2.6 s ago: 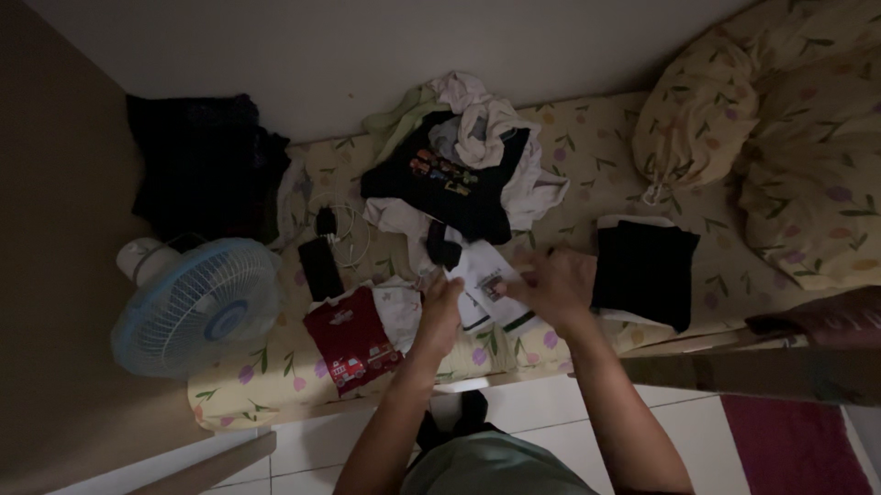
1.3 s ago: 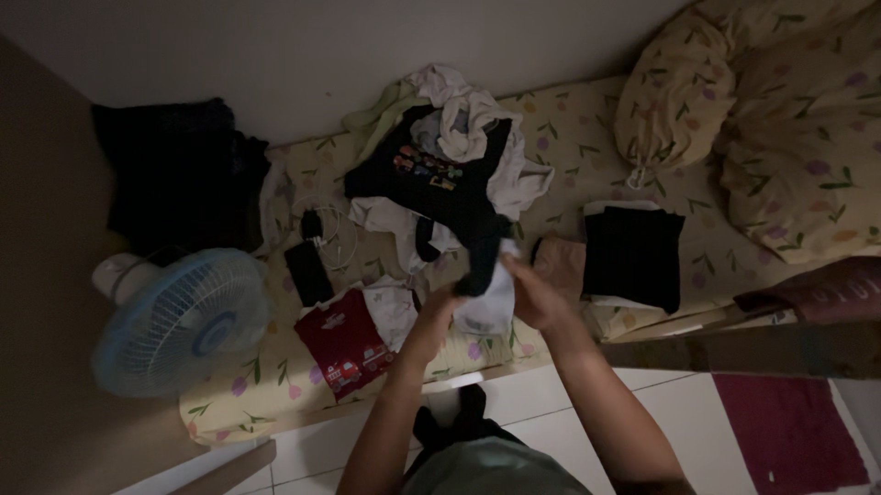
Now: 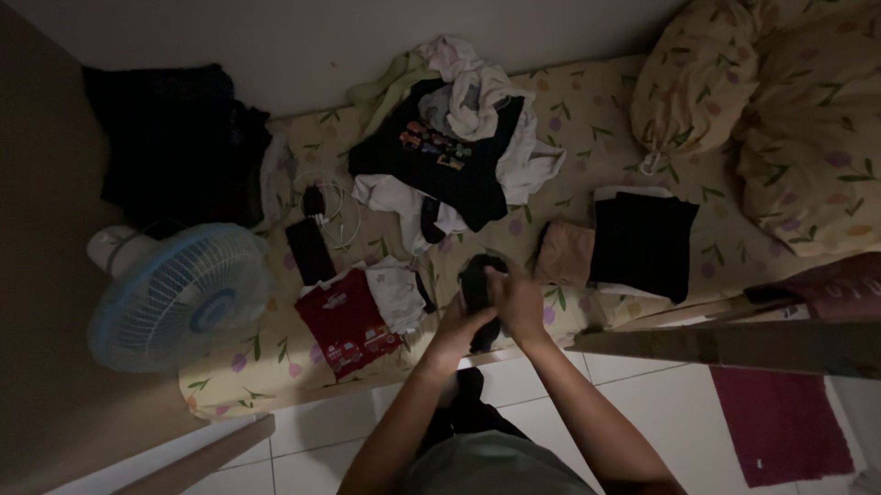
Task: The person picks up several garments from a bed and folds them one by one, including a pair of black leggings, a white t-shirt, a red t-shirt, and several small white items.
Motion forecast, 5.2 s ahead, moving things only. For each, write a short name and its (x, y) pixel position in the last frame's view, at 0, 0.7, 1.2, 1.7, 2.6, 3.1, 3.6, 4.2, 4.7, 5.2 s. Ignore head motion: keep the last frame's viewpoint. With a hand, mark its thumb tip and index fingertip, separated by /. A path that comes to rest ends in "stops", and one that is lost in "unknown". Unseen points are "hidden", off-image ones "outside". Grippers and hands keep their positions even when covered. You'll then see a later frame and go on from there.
small white garment with black trim: (480, 289) (457, 318) (429, 301) (439, 314) (440, 290) stops
white ribbed top: (476, 104) (476, 104) (476, 104) (469, 108) (499, 242) (559, 267) (576, 278) (568, 300) (551, 261) (535, 281)
left hand: (486, 309)/(487, 288) (459, 341)/(438, 322) (441, 332)/(438, 308) (446, 339)/(445, 314) (501, 301)/(499, 290) (529, 302)/(505, 253) (547, 272)/(543, 240) (492, 262)/(485, 246) (455, 232)/(444, 215) (441, 217)/(443, 204)
right hand: (490, 271)/(500, 268) (454, 290)/(457, 285) (436, 286)/(445, 276) (480, 156)/(481, 146) (540, 287)/(524, 288) (610, 249)/(578, 239) (582, 296)/(575, 268) (605, 267)/(616, 259) (623, 221)/(627, 216) (619, 216)/(605, 221)

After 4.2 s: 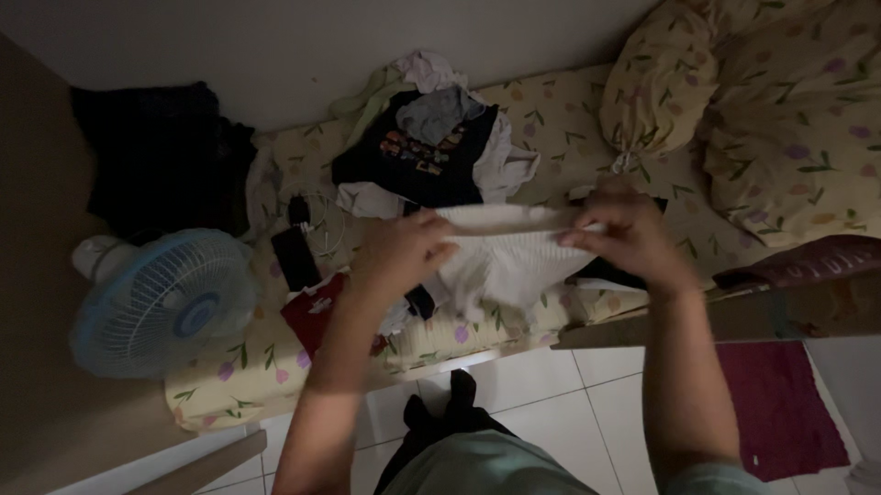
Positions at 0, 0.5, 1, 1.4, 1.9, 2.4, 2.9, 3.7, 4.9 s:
white ribbed top: (504, 256) (486, 219) (480, 244) (489, 199) (511, 196) (526, 221) (468, 286) (444, 308) (458, 279)
left hand: (458, 248)/(451, 233) (421, 220)/(409, 203) (408, 208)/(410, 196) (464, 235)/(468, 211) (441, 234)/(442, 218) (468, 222)/(470, 206) (424, 314)/(429, 304) (408, 376)/(404, 363) (446, 326)/(440, 290)
right hand: (561, 248)/(571, 239) (574, 203)/(578, 199) (575, 202)/(562, 207) (503, 216)/(500, 187) (547, 194)/(559, 145) (565, 236)/(572, 212) (425, 373)/(431, 355) (496, 274)/(505, 280) (502, 293)/(506, 280)

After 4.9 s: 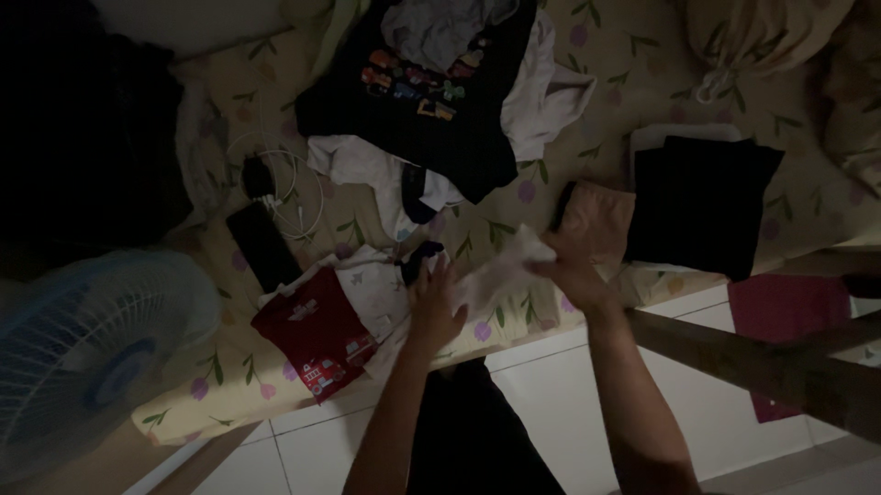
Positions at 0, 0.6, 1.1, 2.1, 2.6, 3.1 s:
white ribbed top: (482, 285) (561, 307) (611, 285) (509, 269) (512, 276) (515, 268)
left hand: (461, 304)/(452, 262) (476, 349)/(478, 322) (521, 242)/(532, 228) (493, 328)/(477, 341) (497, 336)/(485, 336) (499, 300)/(491, 291)
right hand: (531, 266)/(535, 246) (619, 282)/(628, 240) (710, 420)/(703, 364) (517, 279)/(521, 260) (525, 358)/(508, 325) (537, 264)/(537, 262)

